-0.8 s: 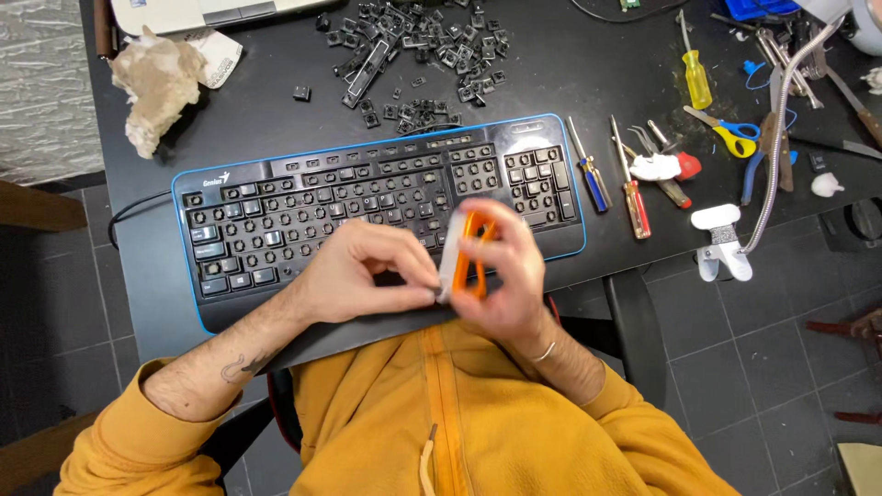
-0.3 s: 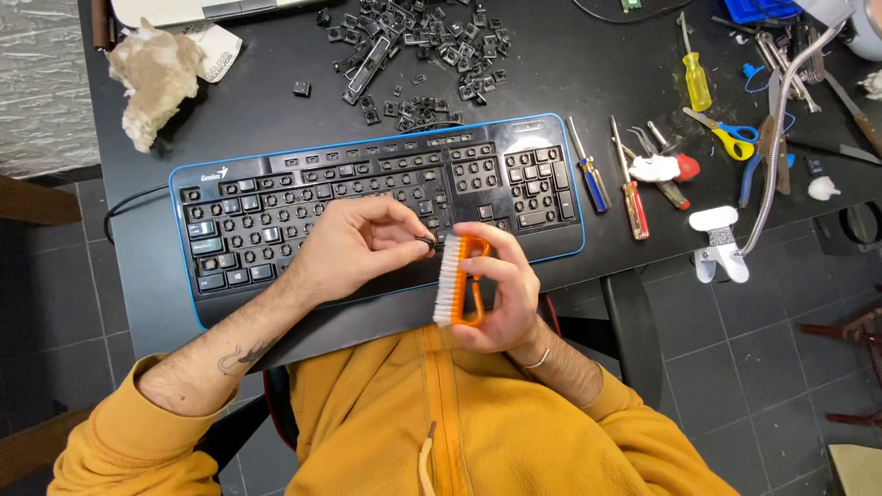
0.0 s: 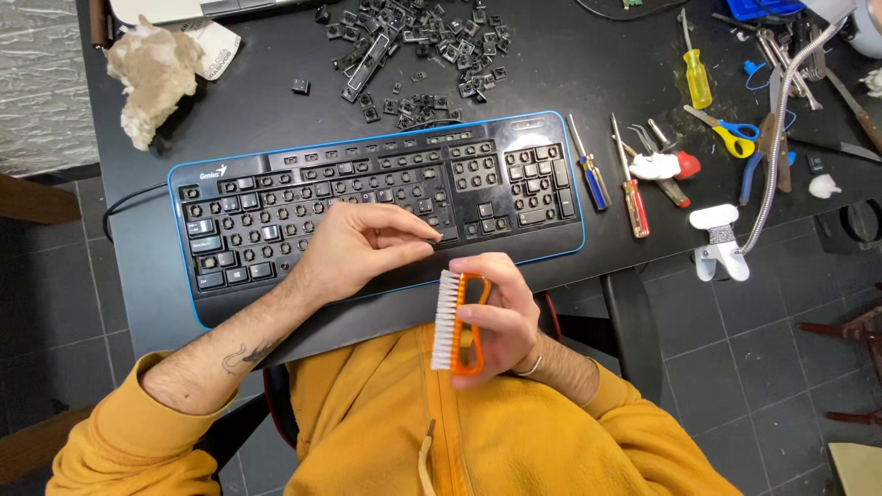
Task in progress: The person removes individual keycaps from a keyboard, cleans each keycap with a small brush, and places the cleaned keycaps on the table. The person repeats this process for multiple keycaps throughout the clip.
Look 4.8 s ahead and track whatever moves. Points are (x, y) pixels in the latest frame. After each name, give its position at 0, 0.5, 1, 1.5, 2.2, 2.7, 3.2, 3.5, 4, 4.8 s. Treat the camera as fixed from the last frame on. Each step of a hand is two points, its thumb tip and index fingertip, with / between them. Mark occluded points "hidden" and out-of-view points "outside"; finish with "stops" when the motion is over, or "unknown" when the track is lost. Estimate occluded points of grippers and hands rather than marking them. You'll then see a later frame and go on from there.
orange brush with white bristles: (458, 322) (456, 288) (478, 224) (449, 257) (468, 257) (452, 266) (472, 232) (446, 277) (466, 269) (453, 267)
black keycap: (434, 242) (437, 263) (436, 259) (431, 250) (424, 238) (431, 238) (436, 253) (430, 243) (424, 232) (416, 228)
left hand: (427, 251)/(433, 228) (440, 275)/(441, 259) (434, 264)/(437, 247) (430, 257)/(430, 238) (424, 247)/(426, 221) (426, 246)/(428, 225) (428, 260)/(429, 243) (428, 251)/(430, 232) (421, 236)/(419, 214) (430, 258)/(432, 241)
right hand: (446, 390)/(456, 312) (442, 339)/(469, 279) (448, 267)/(494, 221) (424, 309)/(467, 243) (441, 303)/(492, 239) (430, 315)/(466, 242) (436, 272)/(475, 229) (421, 322)/(462, 242) (462, 332)/(478, 237) (447, 315)/(464, 234)

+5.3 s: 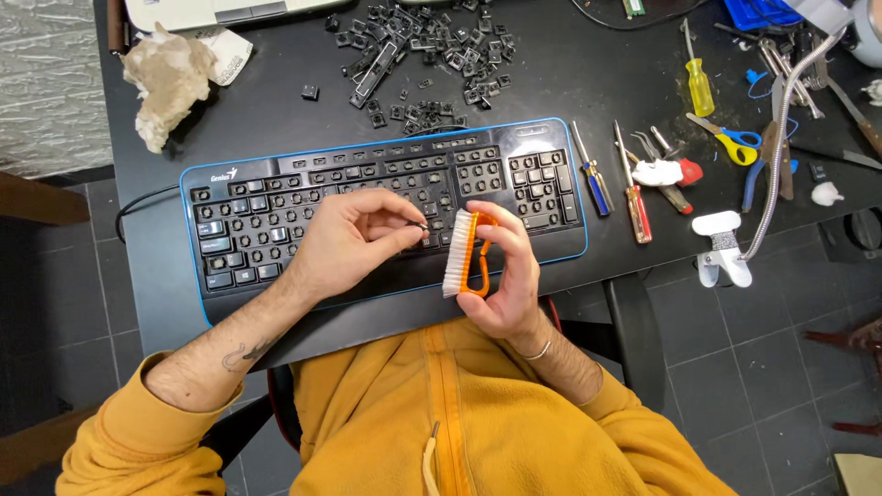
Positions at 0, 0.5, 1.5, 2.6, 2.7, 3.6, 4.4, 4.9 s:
orange brush with white bristles: (466, 254) (518, 227) (600, 230) stops
black keycap: (418, 229) (432, 242) (549, 218) hidden hidden hidden hidden hidden
left hand: (417, 233)/(424, 214) (431, 250)/(436, 230) (548, 223)/(557, 215) (539, 211)/(547, 210) (540, 212)/(547, 212) (550, 212)/(550, 210) (546, 208)/(554, 202) (517, 185)/(531, 178)
right hand: (455, 303)/(478, 229) (494, 263)/(534, 209) (576, 257)/(613, 222) (570, 258)/(608, 223) stops

